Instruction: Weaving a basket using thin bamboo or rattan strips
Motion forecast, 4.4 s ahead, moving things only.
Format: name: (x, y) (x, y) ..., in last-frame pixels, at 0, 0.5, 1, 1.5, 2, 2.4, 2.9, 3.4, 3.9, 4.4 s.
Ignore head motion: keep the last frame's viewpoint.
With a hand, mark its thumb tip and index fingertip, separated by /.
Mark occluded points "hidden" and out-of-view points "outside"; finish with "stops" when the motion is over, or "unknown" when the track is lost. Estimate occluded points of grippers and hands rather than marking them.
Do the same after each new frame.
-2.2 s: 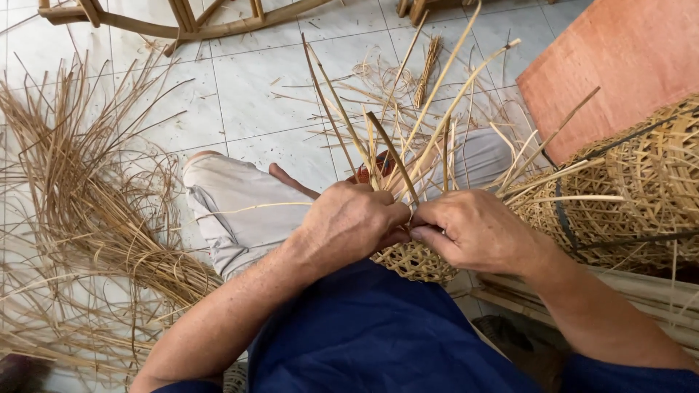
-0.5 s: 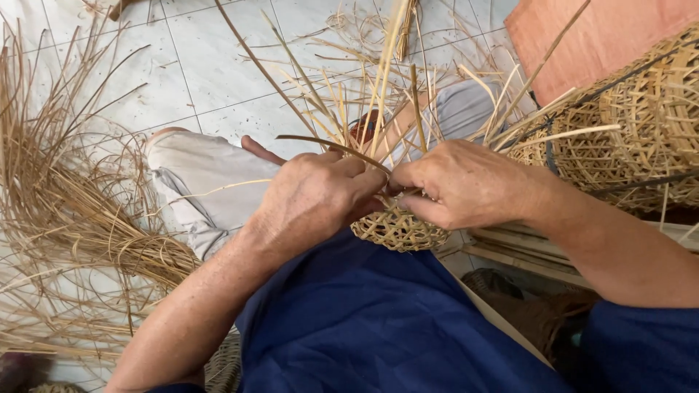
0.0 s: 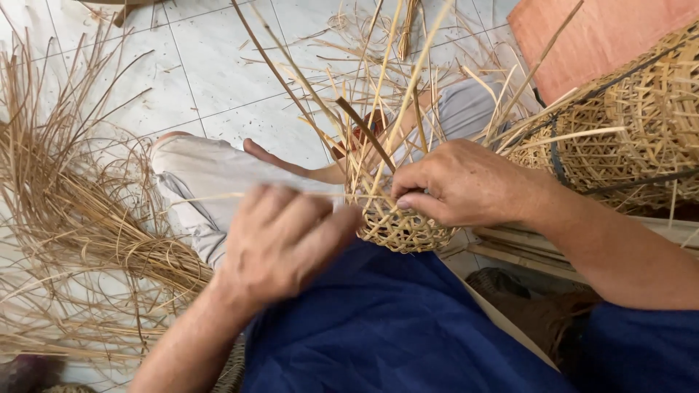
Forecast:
left hand: (353, 224)/(356, 209) (362, 216)/(362, 178) (386, 197)/(377, 198) (372, 199)/(373, 191) (355, 195)/(355, 186) (347, 194)/(348, 184) (347, 197)/(347, 187) (344, 206)/(352, 203) (362, 245)/(367, 227) (367, 202)/(363, 194)
right hand: (401, 204)/(402, 206) (394, 199)/(389, 202) (395, 192)/(388, 194) (402, 195)/(389, 198) (408, 190)/(402, 204) (409, 192)/(402, 204) (405, 197)/(397, 203) (404, 201)/(394, 205) (399, 207)/(399, 205) (420, 189)/(394, 198)

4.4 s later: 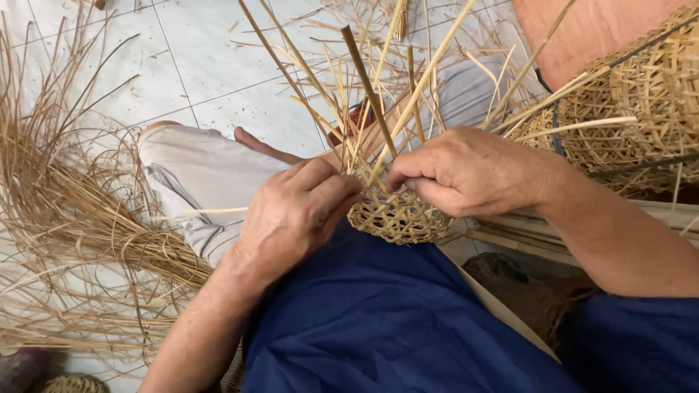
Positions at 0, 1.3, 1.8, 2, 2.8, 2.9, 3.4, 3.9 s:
left hand: (361, 195)/(356, 187) (349, 192)/(337, 199) (350, 199)/(347, 204) (346, 198)/(345, 192) (365, 197)/(376, 176) (378, 197)/(388, 178) (393, 176)/(400, 162) (374, 173)/(369, 172)
right hand: (417, 180)/(390, 189) (413, 180)/(387, 189) (398, 198)/(401, 199) (397, 197)/(395, 199) (394, 201)/(394, 196) (397, 202)/(399, 199) (406, 201)/(420, 202) (399, 187)/(403, 195)

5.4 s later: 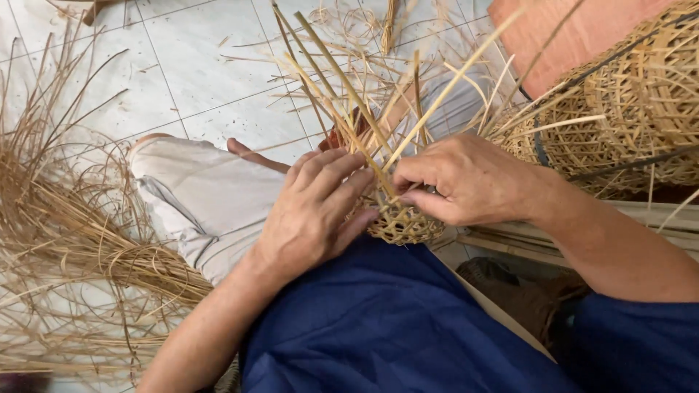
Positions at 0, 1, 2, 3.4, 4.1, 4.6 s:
small unfinished woven bamboo basket: (398, 210) (386, 204) (396, 210) (398, 205) (411, 198) (419, 199)
left hand: (379, 213)/(372, 173) (326, 178)/(325, 171) (385, 194)/(371, 189) (371, 206)/(391, 184) (394, 225)/(396, 186) (393, 226)/(395, 185)
right hand: (405, 196)/(408, 196) (397, 198)/(405, 197) (412, 190)/(403, 191) (418, 234)/(430, 198) (432, 206)/(443, 185) (435, 219)/(446, 184)

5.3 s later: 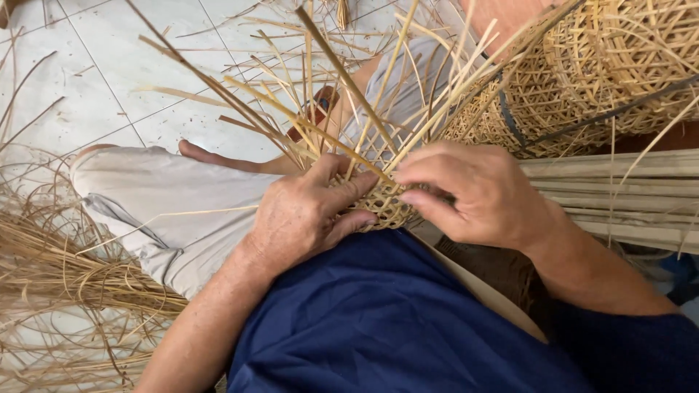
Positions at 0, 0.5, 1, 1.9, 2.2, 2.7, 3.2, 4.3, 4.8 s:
small unfinished woven bamboo basket: (378, 190) (374, 193) (370, 194) (370, 196) (369, 196) (369, 198) (366, 195) (356, 196) (364, 198)
left hand: (373, 217)/(374, 177) (377, 219)/(370, 174) (371, 213)/(372, 179) (359, 180)/(356, 174) (354, 179)/(351, 163) (359, 187)/(359, 168) (357, 183)/(351, 163) (344, 186)/(346, 147) (324, 177)/(317, 178)
right hand: (398, 199)/(402, 181) (391, 208)/(385, 174) (393, 182)/(389, 169) (386, 186)/(372, 179) (383, 179)/(369, 181) (381, 205)/(380, 185) (374, 184)/(377, 183) (362, 187)/(370, 186) (370, 177)/(368, 180)

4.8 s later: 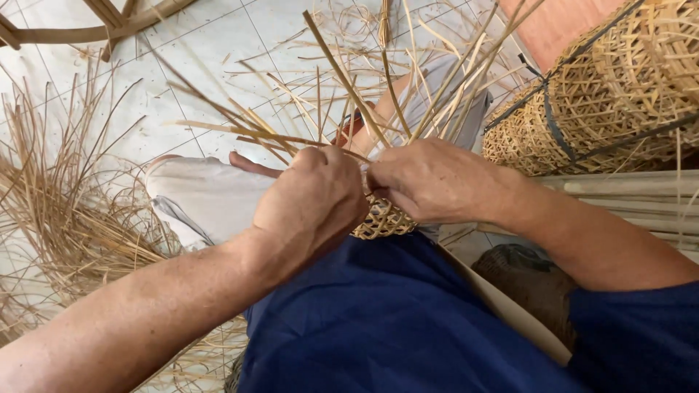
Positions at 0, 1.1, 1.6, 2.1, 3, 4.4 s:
small unfinished woven bamboo basket: (382, 205) (371, 199) (372, 194) (372, 194) (383, 198) (390, 199)
left hand: (345, 184)/(340, 185) (321, 161)/(323, 153) (269, 237)/(223, 205) (276, 293)/(264, 292) (374, 218)/(374, 184) (382, 198)/(382, 199)
right hand: (389, 185)/(387, 188) (390, 195)/(389, 192) (388, 189)/(389, 192) (394, 187)/(398, 193) (388, 212)/(377, 191) (396, 236)/(405, 197)

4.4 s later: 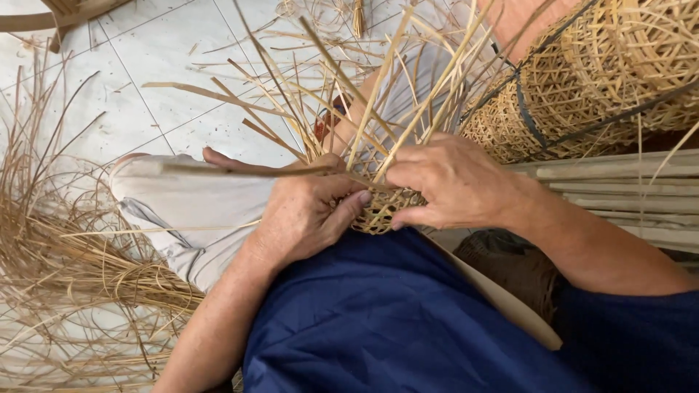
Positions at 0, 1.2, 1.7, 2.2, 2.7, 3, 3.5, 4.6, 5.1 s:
small unfinished woven bamboo basket: (379, 192) (377, 177) (347, 159) (314, 141) (318, 148) (318, 145) (337, 173) (350, 182) (350, 183)
left hand: (371, 192)/(371, 193) (344, 185)/(354, 179) (320, 200)/(332, 194) (341, 223)/(352, 212) (324, 217)/(347, 207) (325, 209)/(338, 206) (305, 157)/(321, 147) (340, 164)/(356, 151) (334, 167)/(353, 153)
right hand: (386, 230)/(392, 190) (432, 195)/(449, 151) (388, 190)/(387, 99) (379, 82)/(337, 71) (382, 86)/(348, 80) (368, 87)/(338, 89) (427, 155)/(414, 149) (346, 136)/(345, 93) (355, 128)/(352, 121)

